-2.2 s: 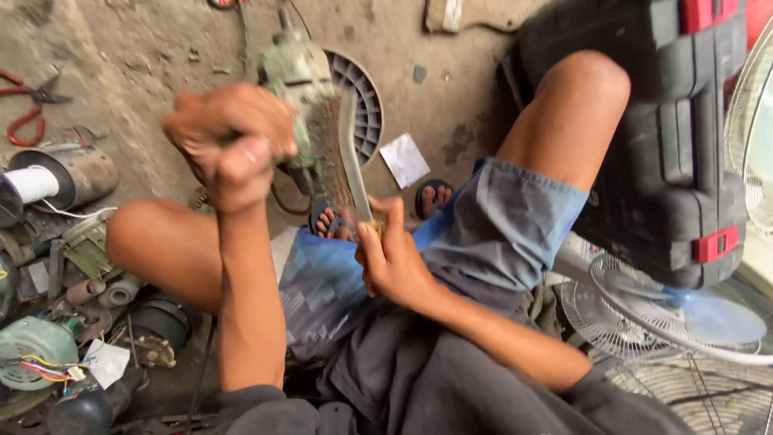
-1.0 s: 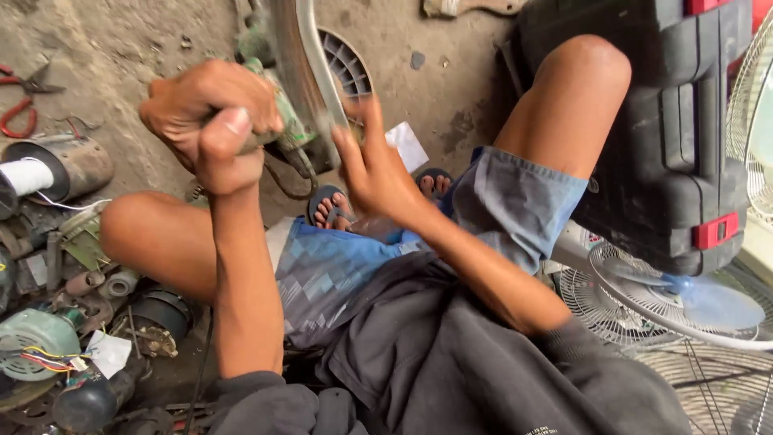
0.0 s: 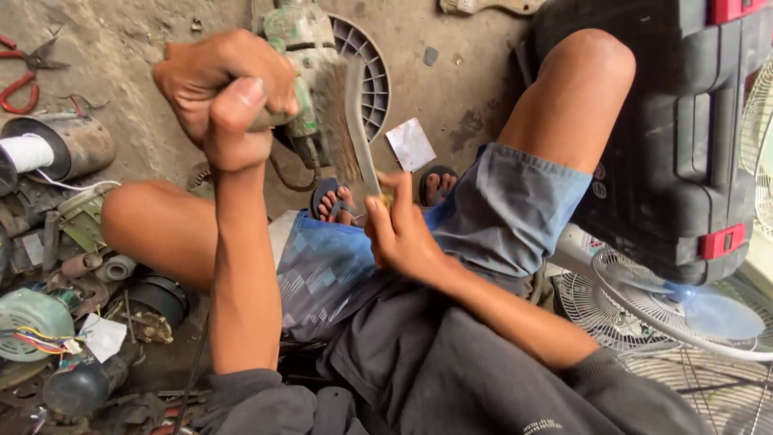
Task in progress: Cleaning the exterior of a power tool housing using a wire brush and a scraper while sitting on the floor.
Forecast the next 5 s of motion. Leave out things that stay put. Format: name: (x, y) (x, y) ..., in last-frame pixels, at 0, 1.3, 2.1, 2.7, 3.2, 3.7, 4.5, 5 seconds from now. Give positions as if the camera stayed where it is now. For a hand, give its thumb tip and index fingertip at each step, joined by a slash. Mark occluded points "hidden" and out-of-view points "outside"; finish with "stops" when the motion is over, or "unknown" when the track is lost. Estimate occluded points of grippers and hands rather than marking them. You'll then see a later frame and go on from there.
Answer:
yellow-handled wire brush: (360, 151) (342, 85) (331, 32) (336, 51) (342, 83) (344, 97) (338, 23) (348, 48)
left hand: (257, 88)/(277, 104) (260, 98)/(278, 108) (263, 104)/(276, 107) (267, 97)/(272, 110) (252, 81)/(262, 96) (248, 90)/(263, 99) (297, 132)/(298, 134) (263, 107)/(283, 113)
right hand: (373, 205)/(379, 184) (351, 149)/(366, 105) (332, 82)/(350, 77) (341, 123)/(355, 96) (345, 145)/(358, 123) (353, 157)/(368, 129) (346, 86)/(361, 68) (354, 107)/(366, 112)

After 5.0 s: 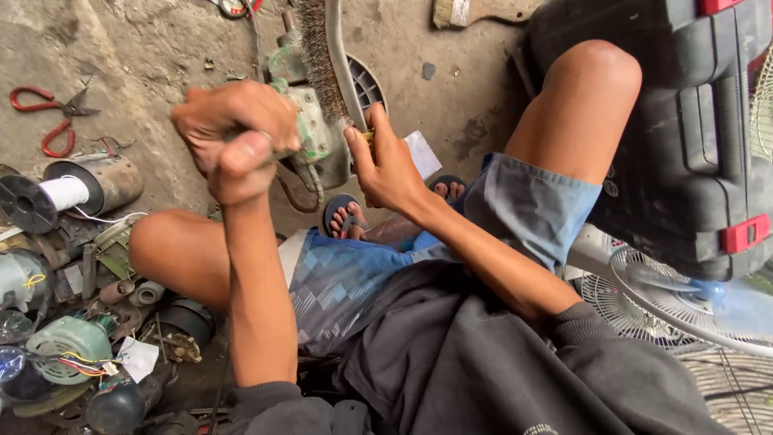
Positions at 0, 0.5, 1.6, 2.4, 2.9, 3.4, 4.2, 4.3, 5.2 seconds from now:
green power tool: (304, 115) (280, 107) (263, 97) (270, 110) (269, 93) (267, 101) (293, 108) (267, 99) (274, 135)
yellow-handled wire brush: (342, 82) (339, 128) (327, 154) (313, 68) (305, 46) (305, 59) (312, 43) (312, 80) (326, 80)
left hand: (262, 142)/(280, 145) (176, 80)/(192, 102) (166, 59)/(190, 84) (234, 83)/(257, 101) (225, 106)/(246, 121) (221, 103)/(244, 113) (263, 118)/(276, 127) (226, 105)/(244, 114) (269, 122)/(282, 141)
right hand: (350, 133)/(361, 137) (345, 173)/(358, 168) (341, 198)/(352, 195) (319, 112)/(324, 101) (308, 89)/(323, 88) (317, 115)/(325, 94) (319, 87)/(331, 84) (328, 140)/(342, 96) (330, 134)/(345, 105)

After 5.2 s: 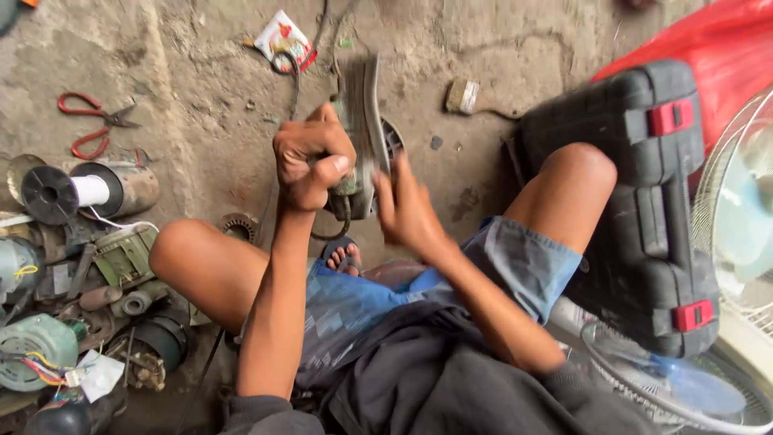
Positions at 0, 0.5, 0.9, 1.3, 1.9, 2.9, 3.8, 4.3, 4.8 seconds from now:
green power tool: (348, 169) (365, 223) (380, 221) (382, 236) (376, 226) (376, 231) (368, 218) (368, 210) (347, 201)
yellow-handled wire brush: (376, 139) (411, 166) (412, 120) (410, 145) (402, 141) (399, 153) (388, 120) (388, 134) (371, 117)
left hand: (351, 158)/(348, 177) (376, 181)/(374, 183) (388, 183)/(392, 189) (387, 202)/(386, 204) (375, 185)/(374, 195) (376, 195)/(373, 204) (370, 179)/(366, 194) (363, 164)/(359, 187) (344, 147)/(341, 172)
right hand: (372, 181)/(385, 162) (410, 202)/(418, 181) (407, 159)/(413, 160) (405, 180)/(411, 183) (399, 184)/(408, 180) (395, 197)/(404, 191) (385, 165)/(394, 165) (383, 176)/(391, 177) (377, 162)/(382, 165)

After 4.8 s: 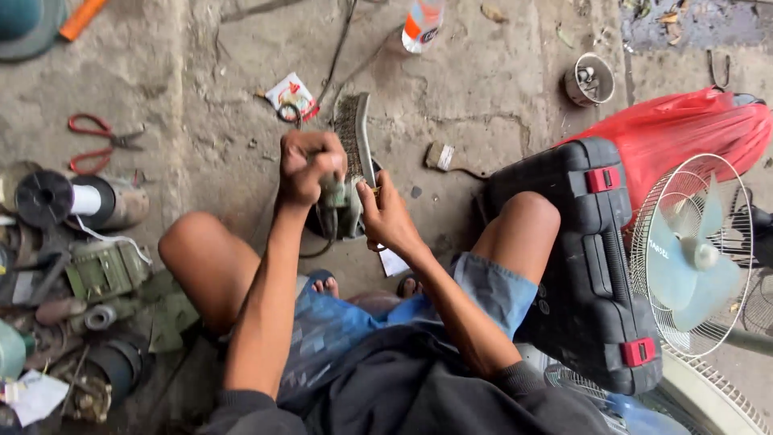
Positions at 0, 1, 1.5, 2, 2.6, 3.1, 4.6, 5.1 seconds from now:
green power tool: (341, 203) (338, 171) (344, 169) (350, 176) (341, 171) (328, 169) (296, 169) (299, 169)
yellow-handled wire brush: (362, 151) (360, 199) (364, 222) (362, 231) (438, 153) (422, 204) stops
wooden paintbrush: (449, 160) (449, 160) (449, 160) (449, 160) (449, 160) (444, 163) (327, 195) (325, 208)
left hand: (344, 157)/(337, 180) (319, 150)/(320, 174) (319, 162)/(321, 181) (314, 167)/(313, 182) (315, 151)/(317, 171) (260, 127)/(265, 146) (234, 101)/(236, 117) (233, 105)/(235, 122)
right hand: (365, 185)/(368, 190) (355, 232)/(367, 220) (360, 253)/(369, 255) (360, 261)/(367, 260) (428, 171)/(437, 175) (446, 182)/(459, 173) (333, 238)/(322, 236) (344, 245)/(338, 249)

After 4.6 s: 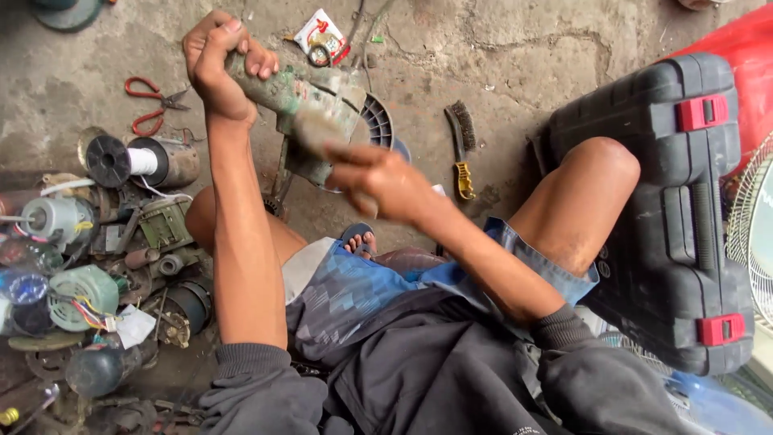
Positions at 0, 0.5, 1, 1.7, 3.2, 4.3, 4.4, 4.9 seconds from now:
green power tool: (308, 109) (310, 109) (316, 103) (316, 102) (297, 123) (338, 156) (338, 156) (334, 109)
yellow-handled wire brush: (460, 150) (460, 150) (460, 150) (460, 150) (462, 143) (430, 122) (418, 155) (386, 175)
wooden paintbrush: (332, 143) (327, 159) (327, 175) (334, 174) (453, 133) stops
left hand: (230, 29)/(235, 49) (228, 34)/(232, 55) (219, 22)/(226, 46) (219, 19)/(226, 44) (211, 32)/(233, 48) (347, 119)/(352, 135) (342, 113)/(350, 126) (336, 108)/(341, 134)
right hand: (351, 187)/(338, 186) (361, 196)/(354, 200) (360, 222)/(349, 219) (363, 197)/(363, 202) (472, 164)/(479, 152) (438, 174)/(438, 140) (436, 217)/(428, 181) (387, 207)/(384, 217)

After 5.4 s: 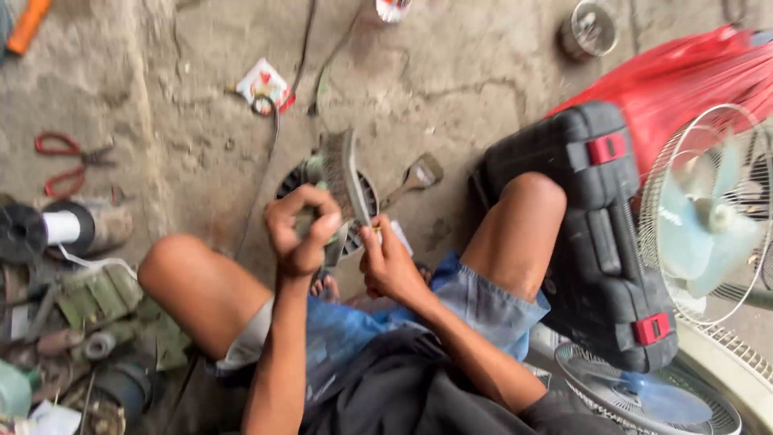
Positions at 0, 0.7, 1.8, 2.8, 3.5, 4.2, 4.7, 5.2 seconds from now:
green power tool: (326, 193) (340, 210) (321, 218) (336, 230) (319, 223) (363, 179) (360, 180) (427, 174)
yellow-handled wire brush: (355, 199) (378, 250) (342, 173) (385, 193) (377, 201) (419, 168) (424, 159) (460, 159)
ribbed plastic spool: (338, 205) (338, 205) (338, 205) (338, 205) (344, 253) (366, 220) (375, 208) (430, 205)
left hand: (341, 215)/(333, 221) (329, 205)/(333, 202) (308, 178)/(304, 190) (293, 236)/(292, 236) unknown
right hand: (368, 232)/(362, 238) (386, 292)/(383, 289) (346, 202)/(352, 208) (359, 216)/(386, 202) (366, 210)/(376, 190) (399, 195)/(418, 170) (396, 189)/(416, 166) (440, 196)/(451, 174)

